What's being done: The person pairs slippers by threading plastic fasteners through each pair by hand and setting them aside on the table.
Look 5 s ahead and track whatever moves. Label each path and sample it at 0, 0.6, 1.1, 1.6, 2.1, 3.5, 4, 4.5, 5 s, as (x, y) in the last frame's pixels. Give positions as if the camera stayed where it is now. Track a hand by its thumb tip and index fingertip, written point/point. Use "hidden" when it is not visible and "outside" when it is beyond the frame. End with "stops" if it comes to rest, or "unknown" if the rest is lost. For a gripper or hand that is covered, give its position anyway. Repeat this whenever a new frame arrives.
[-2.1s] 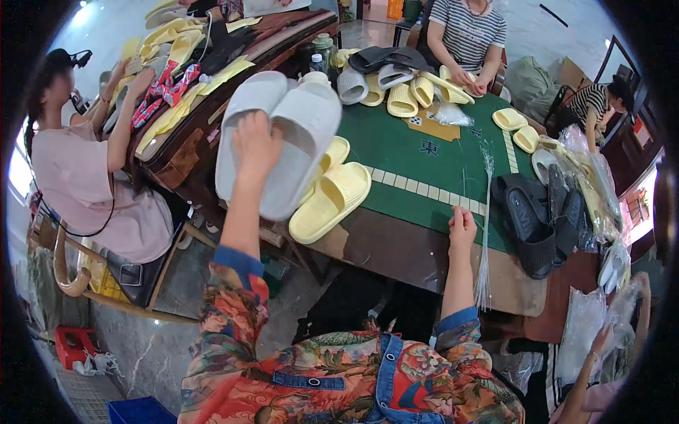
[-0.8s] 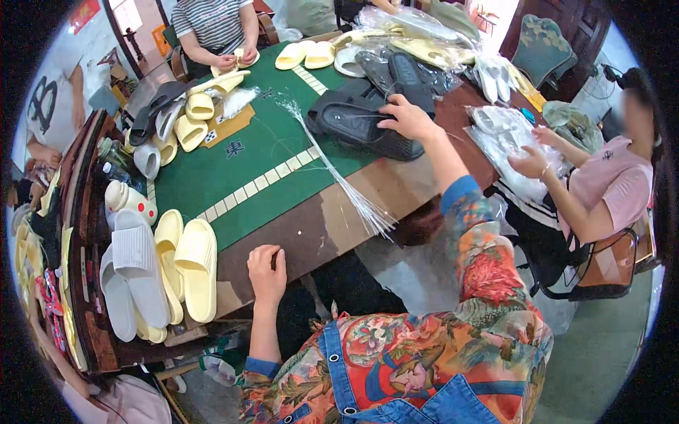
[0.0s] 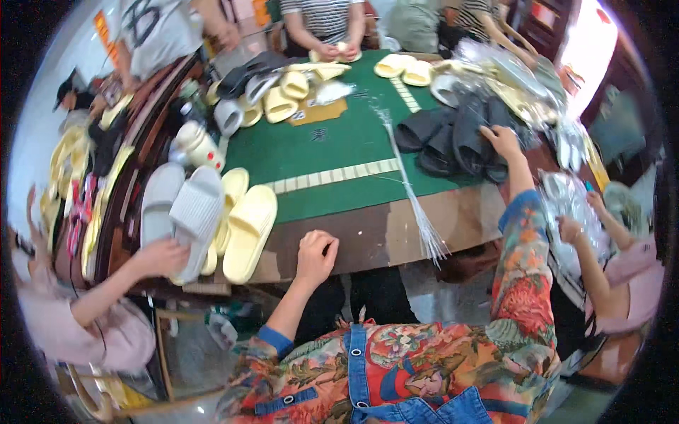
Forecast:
pair of black slippers: (480, 132) (355, 212) (324, 225) (336, 232) (336, 237) (338, 242) (338, 242) (336, 252) (334, 256)
thin plastic fastener: hidden hidden hidden (339, 227) (325, 155) (328, 201) (321, 198) (322, 206) hidden
left hand: (337, 242)/(334, 243) (361, 299)/(314, 255) (285, 212)/(262, 199) (289, 187)/(291, 183) (315, 164)/(311, 163) (319, 200)/(315, 189) (327, 213)/(324, 195) (327, 210)/(317, 195) (323, 233)/(315, 207)
right hand: (483, 127)/(495, 134) (403, 197)/(384, 218) (355, 210)/(342, 212) (380, 169)/(370, 175) (334, 183)/(334, 177) (341, 221)/(343, 221) (326, 195)/(328, 184) (322, 211)/(321, 199) (331, 231)/(324, 209)

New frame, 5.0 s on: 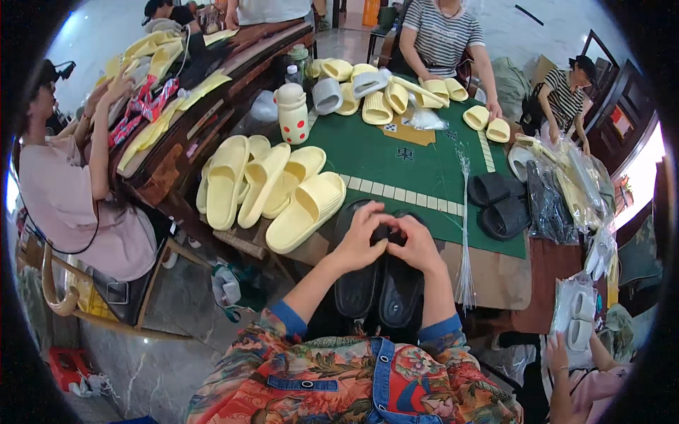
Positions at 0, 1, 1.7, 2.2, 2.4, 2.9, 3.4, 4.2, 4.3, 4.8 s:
pair of black slippers: (380, 267) (389, 241) (390, 242) (388, 238) (387, 239) (384, 243) (391, 246) (353, 217) (350, 214) (309, 226)
thin plastic fastener: hidden hidden (406, 175) hidden hidden hidden hidden (398, 187) (397, 184) (306, 145)
left hand: (382, 243)/(387, 217) (297, 221)/(297, 211) (398, 236)/(391, 223) (395, 232)/(385, 223) (397, 235)/(385, 227) (394, 236)/(383, 228) (398, 238)/(387, 229) (345, 228)/(336, 216) (338, 224)/(329, 214) (289, 235)/(278, 212)
right hand: (389, 244)/(392, 222) (406, 219)/(412, 209) (401, 211)/(409, 201) (449, 206)/(442, 211) (444, 217)/(438, 221) (443, 217)/(438, 223) (454, 217)/(444, 224) (457, 216)/(446, 223) (459, 214)/(448, 222) (449, 217)/(438, 224)

